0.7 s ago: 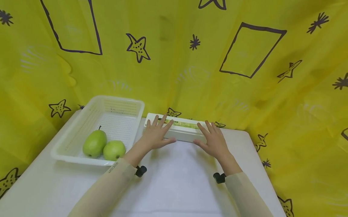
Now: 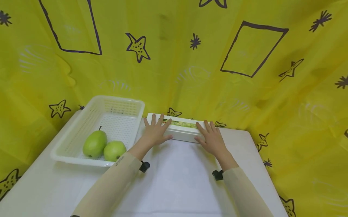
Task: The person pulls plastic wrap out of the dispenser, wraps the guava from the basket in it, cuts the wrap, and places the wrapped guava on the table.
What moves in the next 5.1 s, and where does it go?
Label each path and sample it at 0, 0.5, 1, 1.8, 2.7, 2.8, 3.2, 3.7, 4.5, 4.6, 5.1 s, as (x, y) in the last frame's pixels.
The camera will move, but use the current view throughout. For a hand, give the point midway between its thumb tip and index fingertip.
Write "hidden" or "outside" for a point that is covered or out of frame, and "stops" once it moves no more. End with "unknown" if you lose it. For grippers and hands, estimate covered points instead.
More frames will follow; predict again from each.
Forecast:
white plastic wrap dispenser with hinged lid: (182, 128) (182, 127) (182, 127) (181, 127) (182, 123) (182, 123) (182, 122) stops
left hand: (175, 128) (174, 124) (173, 124) (173, 119) (178, 116) (178, 116) (177, 115) (178, 115) (176, 120) (176, 120) (169, 125)
right hand: (199, 131) (199, 129) (200, 129) (200, 126) (197, 123) (197, 122) (197, 118) (196, 118) (193, 122) (194, 122) (202, 130)

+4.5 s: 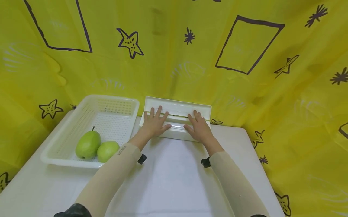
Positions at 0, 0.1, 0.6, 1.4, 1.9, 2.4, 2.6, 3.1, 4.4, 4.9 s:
left hand: (172, 119) (171, 119) (165, 124) (161, 123) (161, 120) (165, 121) (166, 123) (163, 120) (157, 111) (157, 108)
right hand: (189, 120) (190, 120) (198, 129) (201, 129) (200, 129) (201, 130) (201, 129) (201, 129) (204, 123) (206, 120)

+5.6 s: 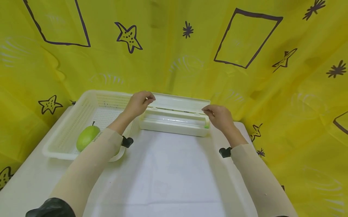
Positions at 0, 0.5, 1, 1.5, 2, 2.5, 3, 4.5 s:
left hand: (156, 100) (154, 100) (151, 99) (151, 97) (151, 95) (151, 94) (150, 94) (149, 91)
right hand: (207, 111) (208, 109) (208, 107) (210, 106) (211, 105) (212, 104) (212, 104) (216, 103)

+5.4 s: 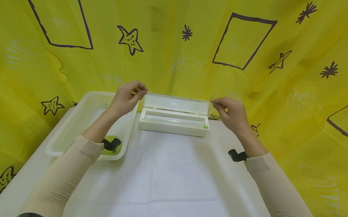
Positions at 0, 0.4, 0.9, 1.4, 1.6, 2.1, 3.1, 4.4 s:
clear plastic wrap sheet: (177, 108) (176, 109) (176, 110) (176, 111) (177, 110) (177, 109) (175, 126) (173, 135)
left hand: (148, 92) (147, 93) (147, 94) (146, 96) (145, 95) (145, 93) (138, 130) (136, 140)
right hand: (216, 104) (216, 105) (217, 107) (218, 108) (218, 107) (220, 105) (216, 140) (212, 153)

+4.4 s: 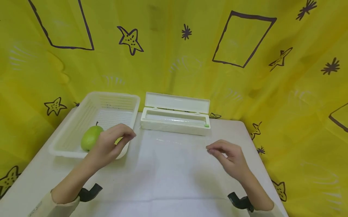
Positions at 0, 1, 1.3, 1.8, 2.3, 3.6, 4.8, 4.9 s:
clear plastic wrap sheet: (173, 133) (177, 108) (177, 107) (176, 104) (175, 107) (173, 154) (170, 157) (170, 157)
left hand: (136, 138) (138, 93) (137, 90) (136, 85) (135, 90) (132, 185) (136, 197) (137, 197)
right hand: (212, 151) (227, 104) (227, 102) (228, 97) (228, 104) (208, 192) (198, 200) (198, 200)

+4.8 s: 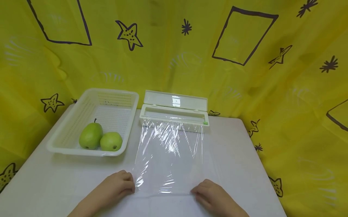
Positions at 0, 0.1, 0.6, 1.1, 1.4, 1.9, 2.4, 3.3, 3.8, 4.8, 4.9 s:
clear plastic wrap sheet: (170, 154) (170, 154) (170, 153) (170, 153) (170, 152) (161, 153) stops
round green guava: (111, 142) (111, 142) (111, 142) (111, 142) (111, 142) (111, 142) (111, 142) (110, 141) (110, 140) (115, 123) (118, 123)
left hand: (135, 193) (135, 193) (138, 187) (141, 181) (139, 185) (135, 177) (111, 144) (112, 138) (112, 140) (115, 126) (118, 126)
right hand: (196, 196) (196, 196) (195, 195) (195, 189) (195, 188) (187, 173) (148, 145) (115, 139) (115, 143) (120, 128) (123, 128)

